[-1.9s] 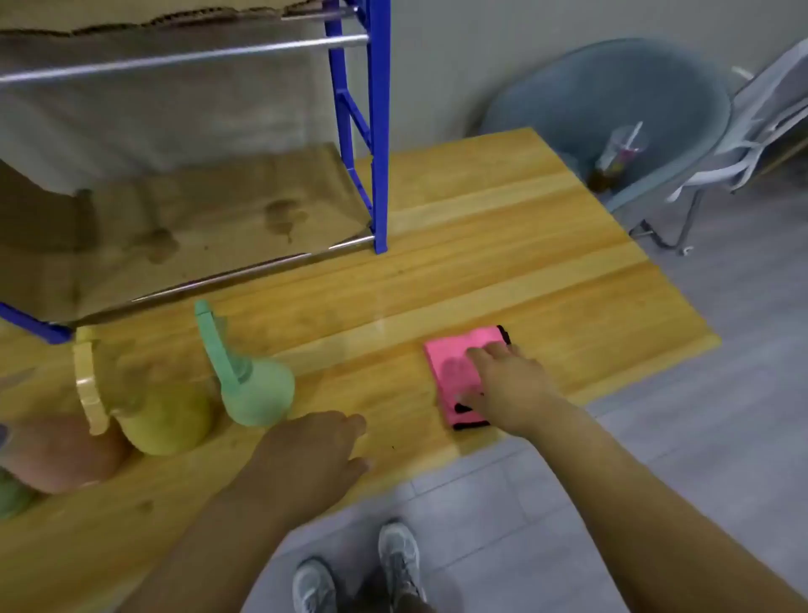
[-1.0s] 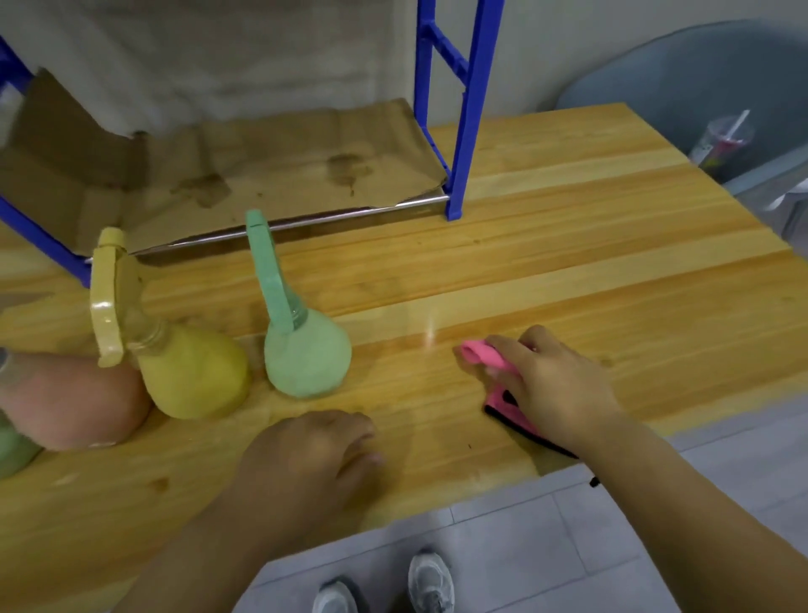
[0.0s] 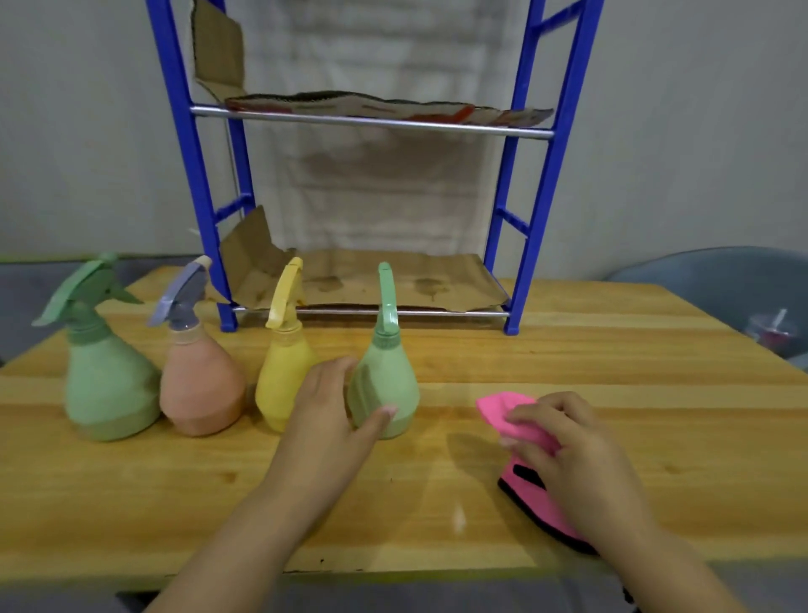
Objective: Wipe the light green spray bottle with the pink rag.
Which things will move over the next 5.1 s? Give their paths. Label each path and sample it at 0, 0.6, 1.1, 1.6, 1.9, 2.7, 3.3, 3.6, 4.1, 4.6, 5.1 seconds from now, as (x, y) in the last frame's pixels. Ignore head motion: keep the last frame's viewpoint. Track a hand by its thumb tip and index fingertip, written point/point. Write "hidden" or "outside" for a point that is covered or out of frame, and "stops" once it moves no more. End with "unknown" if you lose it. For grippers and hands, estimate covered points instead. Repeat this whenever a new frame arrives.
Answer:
pink rag with black trim: (528, 468) (494, 405) (484, 354) (475, 358) (479, 314) (470, 339) (468, 333) (456, 355) (474, 343) (460, 347) (448, 344)
light green spray bottle: (385, 377) (401, 385) (424, 388) (423, 387) (424, 384) (412, 376) (416, 378) (413, 392) (425, 378) (419, 377) (416, 376)
left hand: (394, 404)/(362, 351) (411, 352)/(404, 323) (442, 355)/(440, 325) (439, 350)/(441, 315) (442, 350)/(446, 323) (409, 320)/(410, 300) (425, 352)/(407, 297) (420, 349)/(422, 311) (439, 328)/(424, 285) (415, 318)/(416, 287) (416, 319)/(420, 294)
right hand: (500, 447)/(499, 421) (484, 386)/(489, 336) (476, 327)/(466, 301) (450, 324)/(437, 312) (456, 273)/(447, 258) (451, 299)/(449, 282) (450, 295)/(440, 271) (438, 334)/(417, 320) (453, 307)/(444, 278) (439, 309)/(433, 294) (432, 316)/(427, 299)

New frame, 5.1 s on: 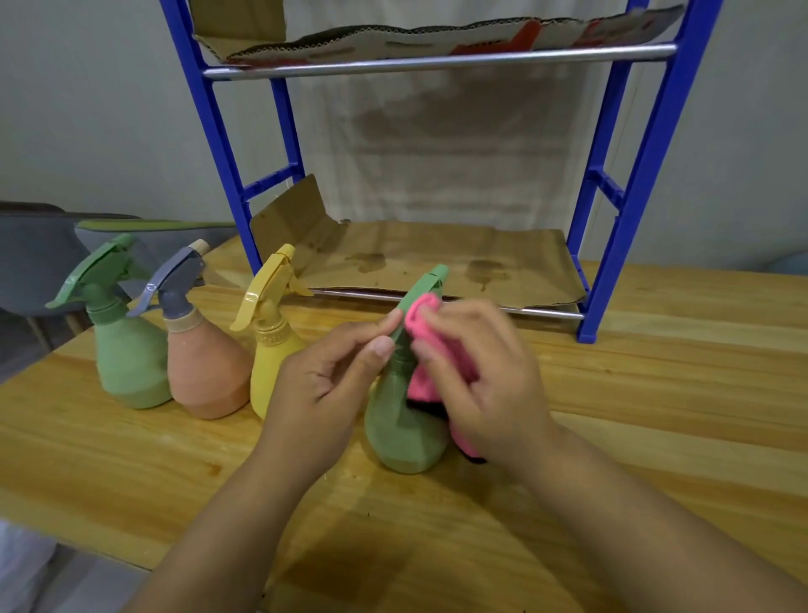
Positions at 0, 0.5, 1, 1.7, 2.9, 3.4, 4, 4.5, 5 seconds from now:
pink rag with black trim: (442, 373) (457, 389) (484, 399) (494, 423) (484, 417) (472, 378) (415, 350) (468, 374) (501, 419)
light green spray bottle: (404, 404) (405, 402) (401, 404) (392, 399) (418, 385) (416, 385) (410, 392) (421, 384) (428, 381)
left hand: (386, 342)/(403, 306) (398, 338)/(407, 309) (388, 331)/(394, 310) (381, 324)/(384, 292) (383, 316)/(402, 284) (362, 299)/(379, 277) (364, 304)/(380, 280) (379, 298)/(393, 278) (403, 344)/(377, 285)
right hand: (424, 333)/(423, 308) (444, 338)/(439, 320) (468, 328)/(463, 313) (457, 359)/(452, 328) (471, 417)/(467, 394) (476, 320)/(462, 281) (415, 340)/(418, 324) (458, 319)/(459, 318) (486, 371)/(487, 338)

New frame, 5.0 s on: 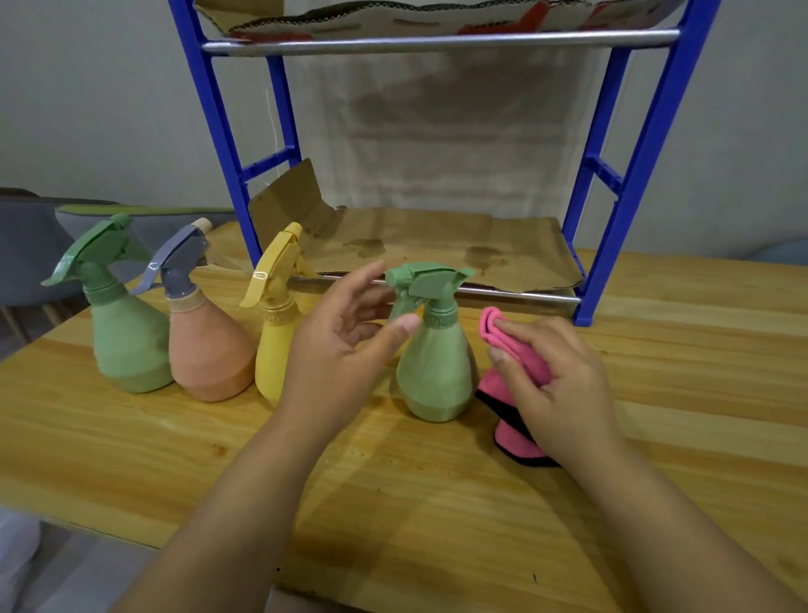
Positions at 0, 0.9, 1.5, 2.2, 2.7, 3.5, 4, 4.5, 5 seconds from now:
pink rag with black trim: (509, 394) (515, 372) (530, 373) (518, 375) (527, 371) (513, 366) (519, 375) (513, 363) (483, 355)
light green spray bottle: (437, 359) (454, 325) (478, 330) (470, 332) (480, 327) (472, 329) (476, 334) (462, 330) (449, 317)
left hand: (417, 319)/(389, 262) (471, 352)/(448, 295) (457, 356)/(461, 307) (447, 333)/(447, 316) (441, 342)/(456, 310) (456, 345)/(442, 299) (453, 345)/(454, 309) (453, 367)/(441, 306) (451, 366)/(445, 299)
right hand: (494, 347)/(494, 316) (516, 330)/(520, 291) (530, 311)/(524, 282) (519, 322)/(515, 282) (531, 312)/(529, 272) (517, 322)/(519, 274) (529, 311)/(525, 272) (515, 313)/(508, 268) (494, 336)/(505, 280)

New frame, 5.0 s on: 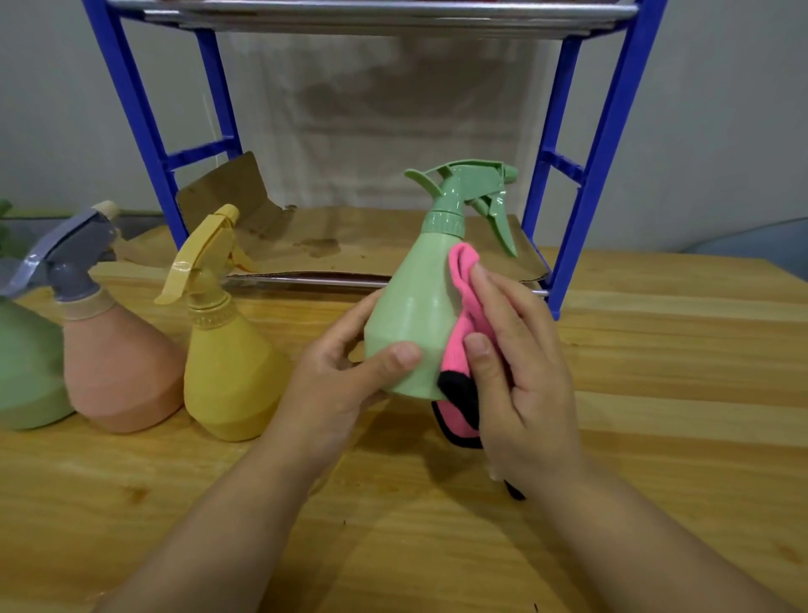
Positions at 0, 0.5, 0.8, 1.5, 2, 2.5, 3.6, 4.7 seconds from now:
pink rag with black trim: (462, 348) (492, 369) (459, 352) (463, 356) (475, 358) (471, 359) (501, 354) (474, 376)
light green spray bottle: (422, 303) (445, 334) (417, 307) (424, 307) (433, 329) (431, 343) (452, 319) (432, 343)
left hand: (429, 359)/(414, 286) (450, 413)/(431, 297) (430, 361)/(415, 295) (427, 361)/(420, 302) (439, 382)/(432, 310) (454, 404)/(441, 315) (408, 345)/(425, 315) (438, 362)/(434, 308)
right hand: (474, 324)/(483, 260) (499, 307)/(492, 255) (462, 335)/(470, 265) (470, 323)/(477, 256) (487, 313)/(478, 257) (477, 319)/(467, 260) (500, 292)/(476, 258) (473, 326)/(462, 271)

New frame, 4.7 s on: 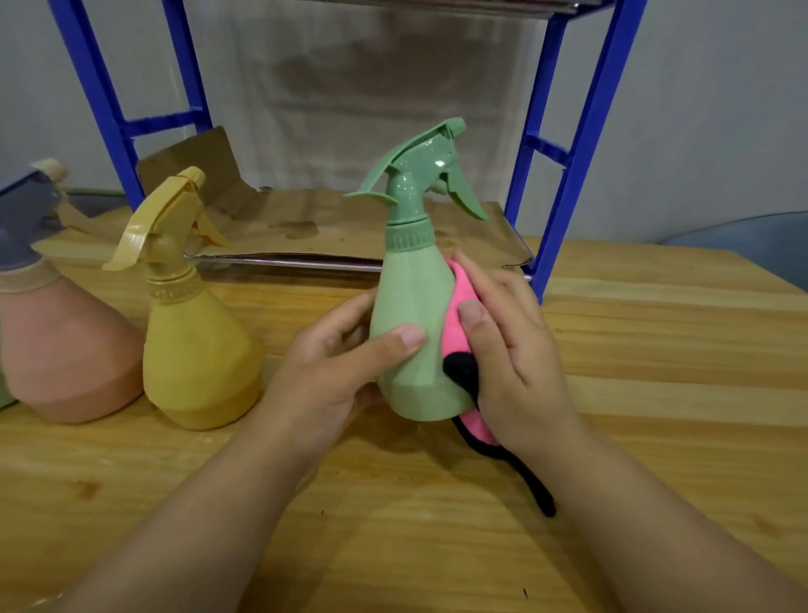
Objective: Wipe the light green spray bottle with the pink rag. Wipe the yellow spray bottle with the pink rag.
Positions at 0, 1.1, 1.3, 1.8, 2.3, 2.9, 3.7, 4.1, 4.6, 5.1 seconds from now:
pink rag with black trim: (462, 354) (433, 335) (454, 362) (458, 370) (473, 410) (535, 410) (564, 428) (573, 417) (523, 433) (372, 413)
light green spray bottle: (418, 319) (372, 266) (395, 274) (402, 280) (386, 324) (393, 330) (472, 288) (496, 277) (489, 275) (489, 275)
left hand: (425, 337)/(420, 283) (402, 313)/(375, 254) (391, 316)/(379, 266) (400, 328)/(388, 271) (423, 369)/(374, 292) (394, 347)/(361, 293) (482, 310)/(441, 271) (485, 309)/(460, 280) (399, 395)/(381, 368) (163, 338)/(133, 298)
right hand: (462, 299)/(449, 244) (415, 325)/(435, 244) (468, 283)/(428, 250) (472, 292)/(432, 264) (441, 331)/(423, 311) (499, 339)/(498, 305) (509, 351)/(520, 346) (522, 345)/(536, 335) (479, 365)/(489, 365) (330, 348)/(333, 343)

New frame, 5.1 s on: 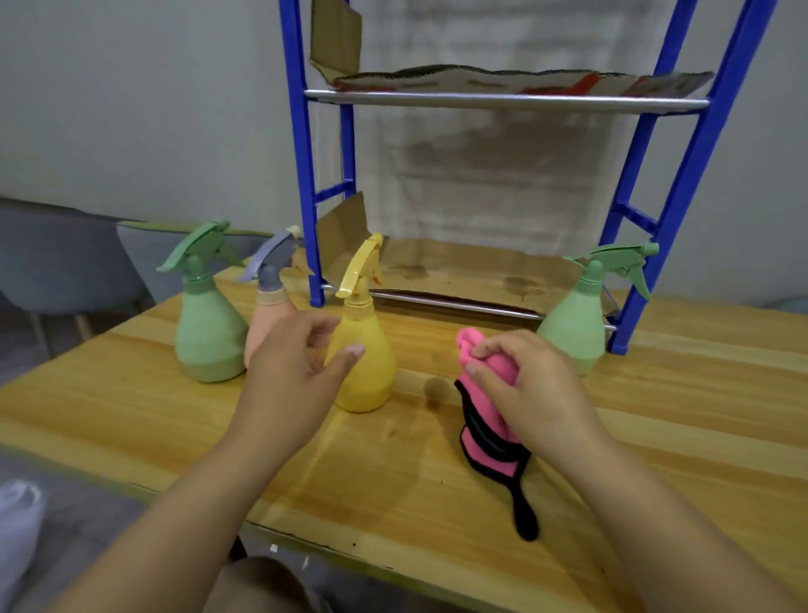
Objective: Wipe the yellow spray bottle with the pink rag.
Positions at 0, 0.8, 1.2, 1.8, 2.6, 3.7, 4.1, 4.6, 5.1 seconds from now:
pink rag with black trim: (487, 411) (524, 318) (523, 325) (540, 309) (519, 321) (538, 334) (543, 338) (555, 343) (570, 356)
yellow spray bottle: (362, 351) (426, 347) (457, 357) (475, 357) (475, 353) (486, 351) (487, 354) (488, 354) (479, 354)
left hand: (362, 341)/(343, 315) (458, 296)/(458, 271) (507, 308)/(493, 278) (500, 311)/(504, 281) (466, 283)/(485, 268) (488, 284)/(501, 264) (478, 281)/(506, 260) (478, 281)/(507, 263) (475, 277)/(501, 258)
right hand: (460, 361)/(463, 358) (510, 282)/(513, 248) (519, 299)/(510, 283) (537, 276)/(535, 250) (503, 294)/(503, 268) (521, 293)/(525, 268) (533, 292)/(536, 270) (544, 292)/(540, 268) (550, 302)/(545, 281)

